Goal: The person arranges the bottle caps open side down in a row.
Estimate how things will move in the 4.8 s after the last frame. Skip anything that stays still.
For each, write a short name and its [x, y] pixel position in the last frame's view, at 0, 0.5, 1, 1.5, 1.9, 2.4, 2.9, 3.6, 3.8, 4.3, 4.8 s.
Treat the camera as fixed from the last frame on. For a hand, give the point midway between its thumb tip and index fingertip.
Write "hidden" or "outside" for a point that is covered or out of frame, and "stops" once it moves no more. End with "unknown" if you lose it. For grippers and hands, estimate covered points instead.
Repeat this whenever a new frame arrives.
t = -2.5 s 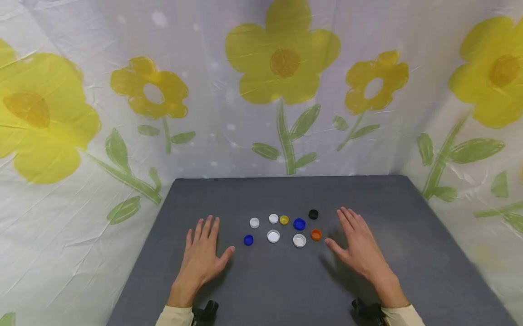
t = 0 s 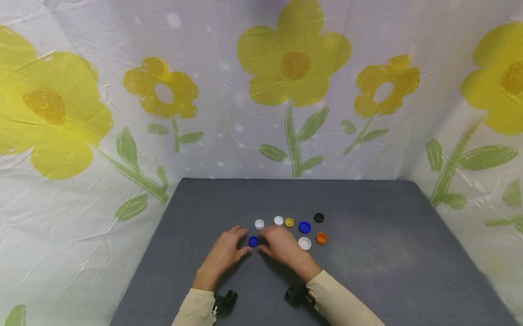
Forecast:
small blue bottle cap: [253, 242] [254, 241] [256, 242] [258, 242] [261, 247] [265, 252] [263, 253] [262, 252] [263, 253] [259, 260] [252, 279]
left hand: [245, 239] [248, 240] [249, 240] [253, 240] [256, 245] [257, 251] [257, 253] [256, 253] [256, 253] [253, 260] [246, 277]
right hand: [255, 243] [253, 243] [253, 240] [255, 241] [256, 246] [261, 252] [261, 252] [260, 252] [260, 253] [256, 260] [249, 278]

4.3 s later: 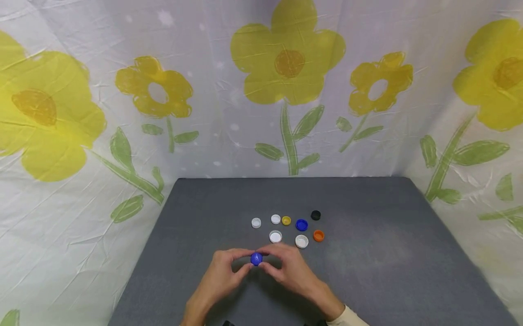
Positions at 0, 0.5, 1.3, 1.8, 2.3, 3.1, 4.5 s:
small blue bottle cap: [257, 259] [250, 278] [247, 291] stops
left hand: [250, 259] [244, 276] [240, 290] [239, 275] [249, 250] [262, 237] [265, 239]
right hand: [253, 259] [246, 277] [244, 289] [248, 274] [267, 243] [277, 234] [274, 239]

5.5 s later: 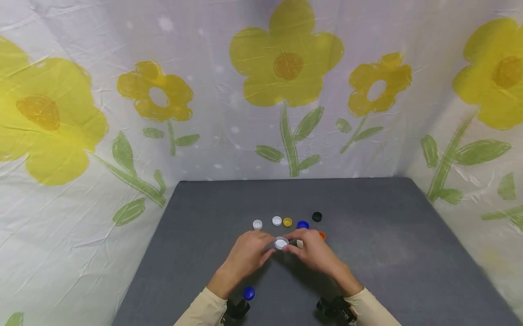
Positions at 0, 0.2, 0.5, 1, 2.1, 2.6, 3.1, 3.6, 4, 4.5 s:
large white bottle cap: [281, 244] [280, 245] [278, 244] [277, 240] [280, 246] [281, 262] [274, 277] [271, 288] [271, 291] [271, 293]
left hand: [271, 245] [273, 244] [273, 242] [269, 240] [274, 247] [274, 265] [267, 279] [264, 290] stops
right hand: [277, 244] [277, 244] [276, 242] [277, 239] [278, 247] [277, 264] [272, 278] [269, 288] stops

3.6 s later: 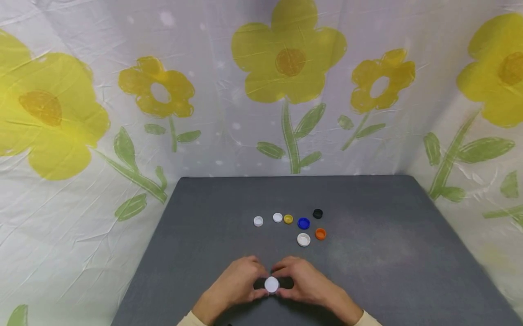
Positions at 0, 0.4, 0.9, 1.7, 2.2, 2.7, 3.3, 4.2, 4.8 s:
left hand: [265, 286] [265, 287] [265, 287] [271, 249] [285, 237] [291, 242] [293, 241] [294, 241] [289, 238]
right hand: [269, 284] [269, 287] [269, 288] [292, 247] [302, 236] [305, 237] [301, 238] [301, 239] [295, 235]

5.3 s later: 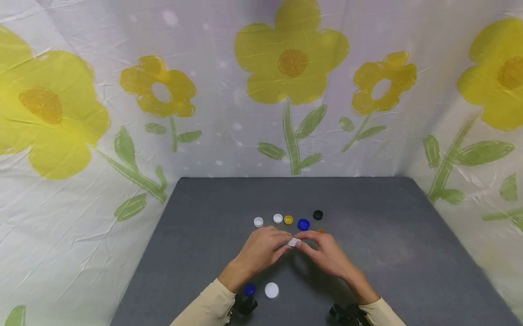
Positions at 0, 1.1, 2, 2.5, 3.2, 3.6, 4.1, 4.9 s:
large white bottle cap: [294, 243] [288, 243] [298, 246] [300, 269] [299, 289] [297, 294] stops
left hand: [287, 242] [281, 242] [291, 246] [292, 270] [288, 290] [286, 294] [288, 289] [302, 235]
right hand: [289, 240] [286, 243] [295, 248] [296, 270] [293, 289] [291, 292] [294, 290] [322, 237]

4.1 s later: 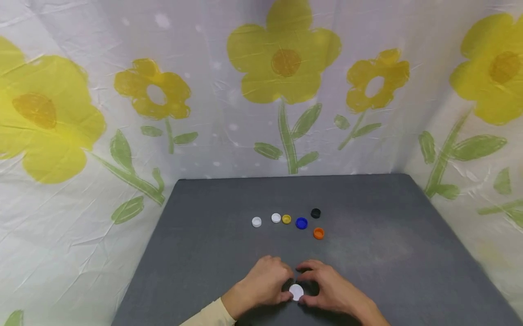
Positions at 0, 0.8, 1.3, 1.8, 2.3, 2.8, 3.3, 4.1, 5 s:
left hand: [286, 287] [300, 233] [308, 232] [309, 233] [310, 233] [310, 233] [312, 232] [313, 232] [308, 235]
right hand: [293, 289] [319, 235] [321, 231] [320, 232] [316, 234] [317, 233] [320, 232] [318, 231] [315, 237]

